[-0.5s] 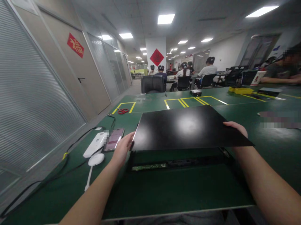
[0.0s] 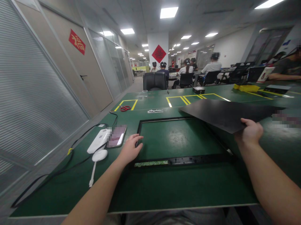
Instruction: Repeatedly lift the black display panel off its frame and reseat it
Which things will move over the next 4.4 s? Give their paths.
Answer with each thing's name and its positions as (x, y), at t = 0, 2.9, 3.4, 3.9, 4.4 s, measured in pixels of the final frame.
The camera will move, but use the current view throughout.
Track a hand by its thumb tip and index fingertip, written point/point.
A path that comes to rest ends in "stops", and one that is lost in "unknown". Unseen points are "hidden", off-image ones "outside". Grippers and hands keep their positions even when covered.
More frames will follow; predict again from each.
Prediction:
black display panel: (230, 114) (173, 130) (170, 130) (167, 131) (166, 132)
left hand: (142, 143)/(144, 139) (130, 133)/(133, 125) (131, 133)/(132, 124) stops
right hand: (240, 120)/(248, 121) (210, 128)/(209, 127) (209, 128)/(209, 125) stops

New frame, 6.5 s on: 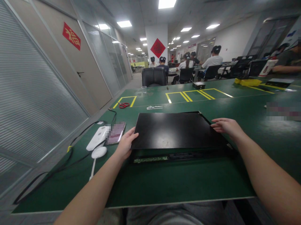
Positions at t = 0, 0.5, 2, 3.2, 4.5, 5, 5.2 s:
left hand: (141, 134)/(140, 127) (142, 135)/(141, 129) (138, 136)/(139, 131) (141, 141)/(139, 136) (152, 152)/(155, 145) (143, 158)/(148, 148) (143, 158)/(148, 150)
right hand: (216, 125)/(212, 122) (211, 126)/(209, 124) (210, 123)/(209, 127) (209, 124)/(209, 126) stops

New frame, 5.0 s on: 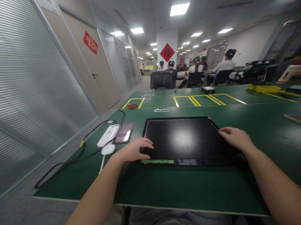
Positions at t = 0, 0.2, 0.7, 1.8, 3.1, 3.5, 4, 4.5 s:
left hand: (150, 159)/(155, 150) (149, 159)/(154, 151) (149, 159)/(155, 152) (149, 159)/(154, 152) (143, 138)/(143, 133) (143, 139)/(143, 137) (142, 136)/(147, 134) (145, 135)/(143, 130)

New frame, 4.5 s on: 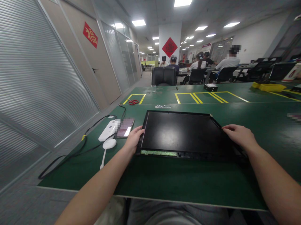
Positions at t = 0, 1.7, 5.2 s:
black display panel: (184, 131) (183, 129) (243, 118)
left hand: (145, 131)/(144, 126) (151, 132)/(149, 120) (144, 136)/(150, 134)

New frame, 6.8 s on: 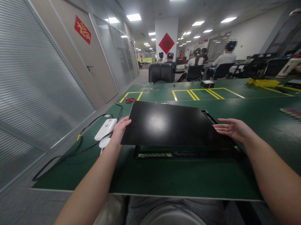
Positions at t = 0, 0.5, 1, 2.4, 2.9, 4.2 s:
black display panel: (172, 124) (177, 127) (178, 127) (180, 128) stops
left hand: (132, 121)/(134, 116) (140, 124)/(140, 120) (143, 125)/(144, 120) (145, 128)/(146, 123) (145, 128)/(145, 125) (146, 130)/(144, 125)

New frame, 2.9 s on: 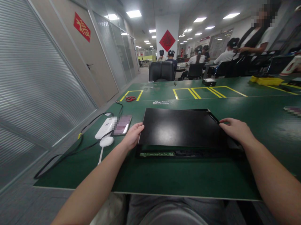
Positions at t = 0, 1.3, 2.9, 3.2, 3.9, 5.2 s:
left hand: (146, 126)/(146, 124) (146, 129)/(145, 124) (144, 133)/(146, 131) (144, 133)/(146, 130) (144, 133)/(146, 130) (142, 133)/(145, 127)

